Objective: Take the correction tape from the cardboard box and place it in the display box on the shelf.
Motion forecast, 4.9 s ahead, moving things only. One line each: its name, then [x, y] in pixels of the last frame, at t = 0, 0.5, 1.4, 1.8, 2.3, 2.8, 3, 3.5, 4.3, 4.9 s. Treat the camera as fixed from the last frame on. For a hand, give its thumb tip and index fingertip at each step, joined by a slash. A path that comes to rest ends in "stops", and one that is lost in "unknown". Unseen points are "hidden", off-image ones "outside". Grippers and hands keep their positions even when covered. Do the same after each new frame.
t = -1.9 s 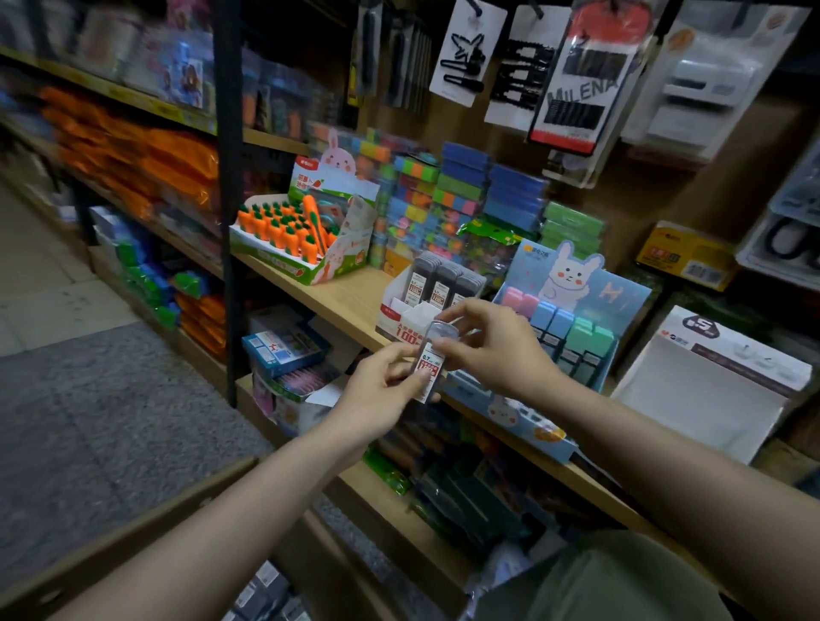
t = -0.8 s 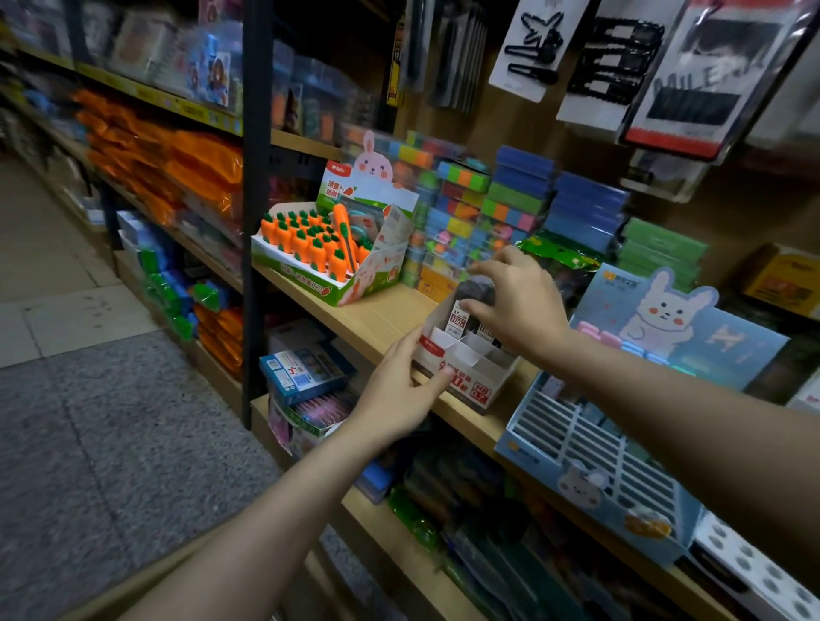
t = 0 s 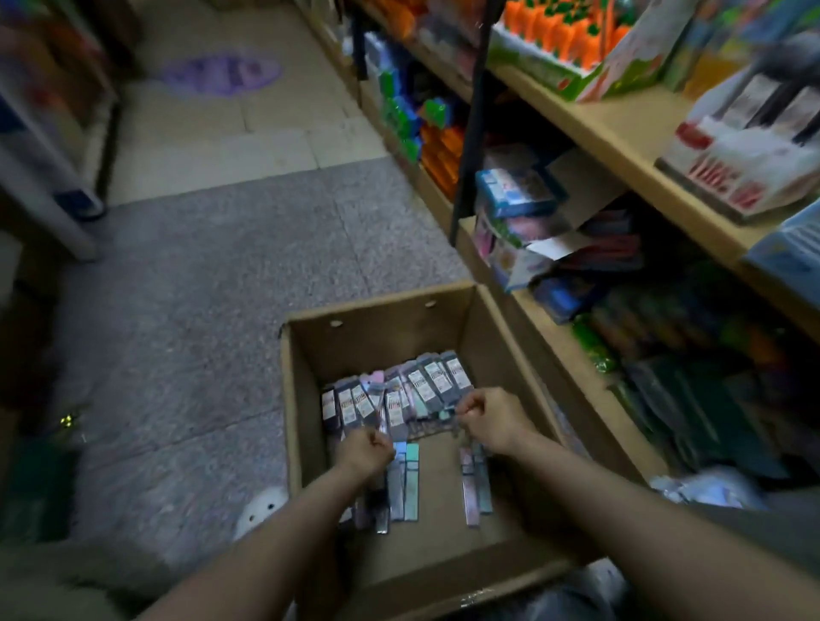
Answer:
grey case with white label: [438, 376] [438, 376] [449, 382] [502, 338] outside outside [789, 52] [758, 94] [791, 74] [791, 74]
slim blue-capped case: [397, 481] [397, 481] [413, 463] [432, 365] [597, 176] [612, 174] [617, 175] [642, 182] outside outside
left hand: [388, 452]/[389, 456] [406, 467]/[393, 440] [419, 452]/[409, 432] [446, 357]/[439, 340] [640, 157]/[676, 89] [641, 155]/[652, 79] [633, 158]/[656, 130] [661, 165]/[670, 149] [819, 304]/outside [803, 288]/outside
right hand: [461, 417]/[457, 421] [437, 407]/[444, 384] [446, 399]/[453, 382] [493, 359]/[513, 299] outside outside [815, 20]/outside [805, 37]/outside outside outside

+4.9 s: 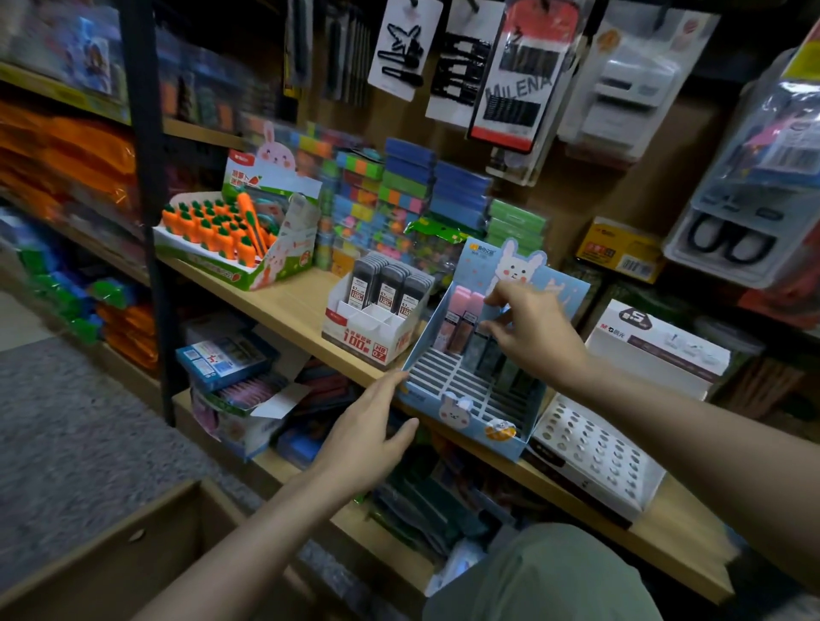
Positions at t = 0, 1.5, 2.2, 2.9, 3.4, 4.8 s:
slim blue-capped case: [482, 339] hidden hidden [501, 343] stops
grey case with white label: outside outside outside [258, 494] [425, 305] [356, 291]
slim blue-capped case: outside outside outside [167, 519] [268, 379] [294, 386]
left hand: [421, 415]/[415, 365] outside outside [180, 492]/[189, 453] [272, 357]/[279, 336] [300, 364]/[314, 348]
right hand: [483, 325]/[490, 309] outside outside [238, 522]/[254, 437] [422, 291]/[448, 259] [371, 333]/[368, 310]

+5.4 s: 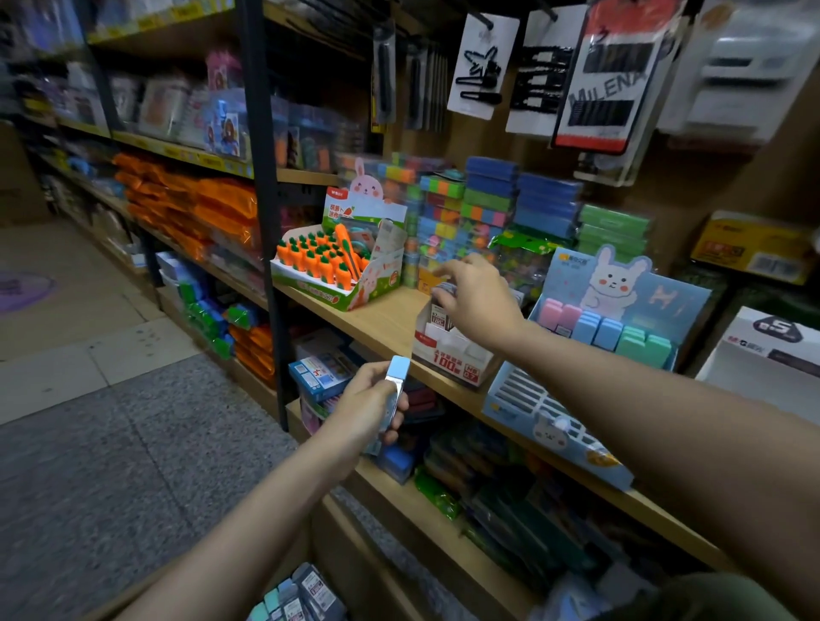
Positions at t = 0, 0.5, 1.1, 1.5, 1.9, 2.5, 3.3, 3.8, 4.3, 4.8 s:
slim blue-capped case: [388, 402] [382, 397] [393, 390] [499, 388] [613, 342] [594, 363] stops
grey case with white label: [299, 614] [299, 614] [299, 614] [299, 614] [299, 614] [299, 614] [299, 614] [299, 614] [301, 618] [309, 557]
slim green-capped case: outside outside outside outside outside outside outside outside outside [257, 560]
left hand: [391, 379]/[403, 364] [387, 373]/[397, 359] [401, 370]/[409, 361] [494, 387]/[501, 384] [512, 455]/[518, 390] [510, 462]/[519, 393] outside outside outside [263, 552]/[263, 551]
right hand: [434, 287]/[439, 271] [440, 285]/[453, 285] [451, 291]/[455, 279] [514, 346]/[512, 342] [618, 314]/[619, 310] [601, 341]/[611, 335] outside outside outside/[312, 614] [296, 609]/[312, 507]

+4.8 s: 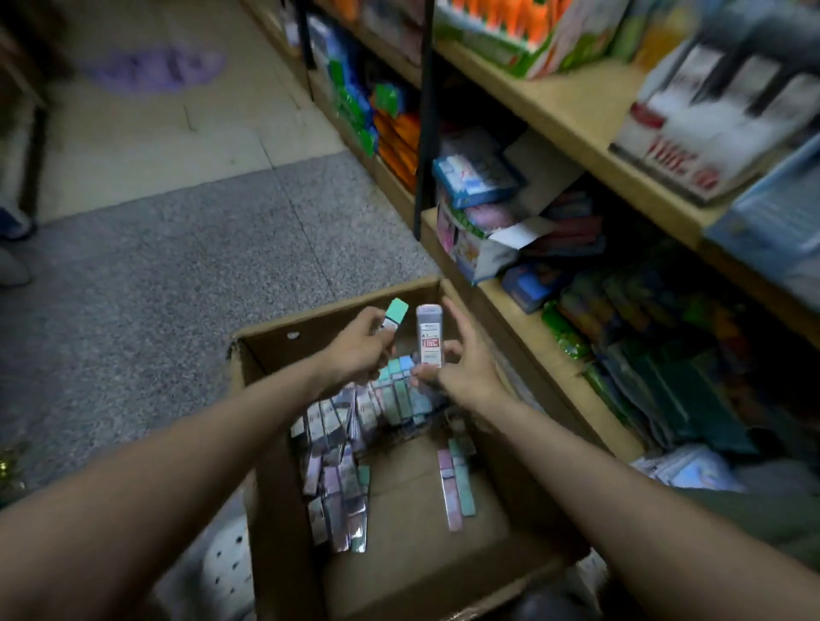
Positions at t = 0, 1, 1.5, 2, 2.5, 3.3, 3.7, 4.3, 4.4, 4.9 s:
grey case with white label: [430, 343] [801, 30] [729, 92] [749, 80] stops
slim green-capped case: [387, 329] [596, 172] [606, 182] [681, 195] outside outside outside outside stops
left hand: [393, 324]/[393, 324] [614, 150]/[631, 151] [628, 156]/[641, 162] [698, 179]/[723, 185] [773, 269]/[802, 201] [775, 273]/[775, 229] [749, 274]/[786, 211] [686, 285]/[721, 231] [593, 321]/[605, 304] [361, 441]/[359, 434]
right hand: [416, 375]/[441, 301] outside [741, 61]/[781, 30] [731, 148]/[749, 120] outside outside outside outside [666, 267]/[656, 233] [424, 423]/[424, 393]

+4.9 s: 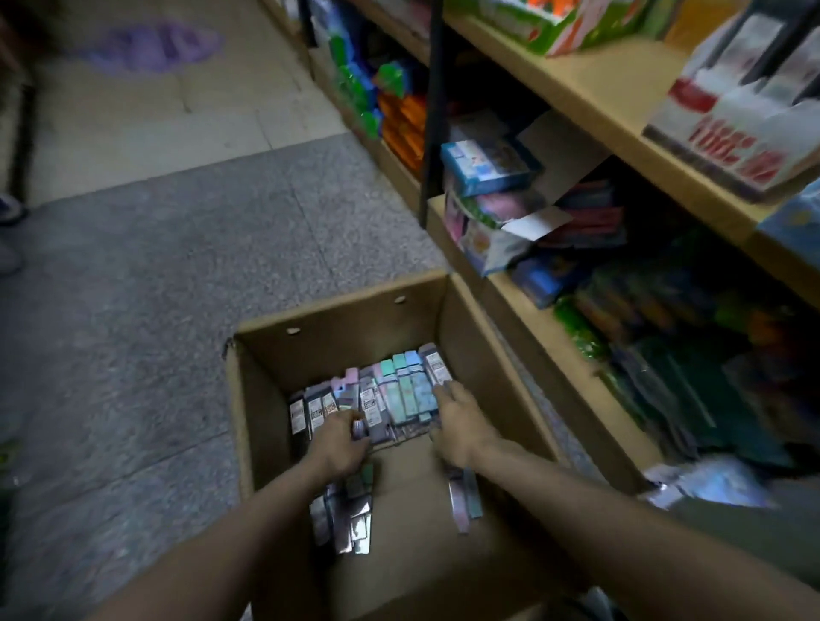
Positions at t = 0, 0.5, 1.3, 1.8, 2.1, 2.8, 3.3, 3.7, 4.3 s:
grey case with white label: hidden hidden [417, 378] [430, 416] [427, 414] [427, 403] [540, 306] outside outside
grey case with white label: hidden [373, 401] [373, 392] [374, 394] [379, 393] [374, 387] [462, 260] [622, 156] [594, 86]
slim green-capped case: hidden [391, 390] [391, 390] [391, 390] [391, 390] [390, 403] [480, 299] [679, 213] [675, 104]
left hand: [366, 439]/[364, 431] [380, 427]/[368, 393] [386, 385]/[372, 363] [396, 391]/[377, 372] [408, 391]/[379, 361] [394, 390]/[390, 367] [495, 279]/[521, 238] [691, 166]/[744, 94] [674, 66]/[654, 67]
right hand: [433, 423]/[434, 390] [411, 421]/[422, 378] [425, 401]/[424, 374] [425, 427]/[435, 373] [424, 421]/[430, 376] [420, 417]/[429, 366] [523, 292]/[565, 250] outside outside

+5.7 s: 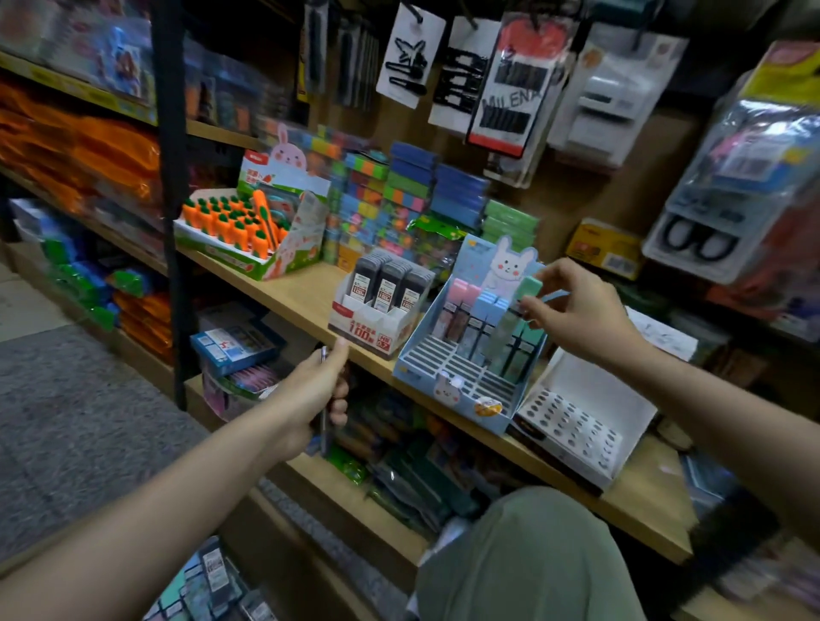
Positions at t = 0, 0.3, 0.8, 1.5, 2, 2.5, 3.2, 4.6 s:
grey case with white label: [324, 401] [334, 408] [348, 393] [369, 347] [392, 269] [387, 288] [385, 303] hidden
slim green-capped case: [512, 318] [519, 347] [523, 348] [516, 352] [516, 352] [516, 352] [516, 352] hidden
left hand: [346, 338]/[349, 363] [365, 354]/[366, 369] [375, 365]/[372, 359] [371, 357]/[383, 344] [352, 304]/[318, 289] [376, 300]/[344, 289] [261, 452]/[267, 444] outside
right hand: [519, 298]/[532, 285] [527, 326]/[534, 313] [508, 335]/[518, 319] [365, 327]/[364, 304] [393, 243]/[402, 230] [383, 266]/[390, 251] [332, 381]/[320, 366] outside/[185, 617]

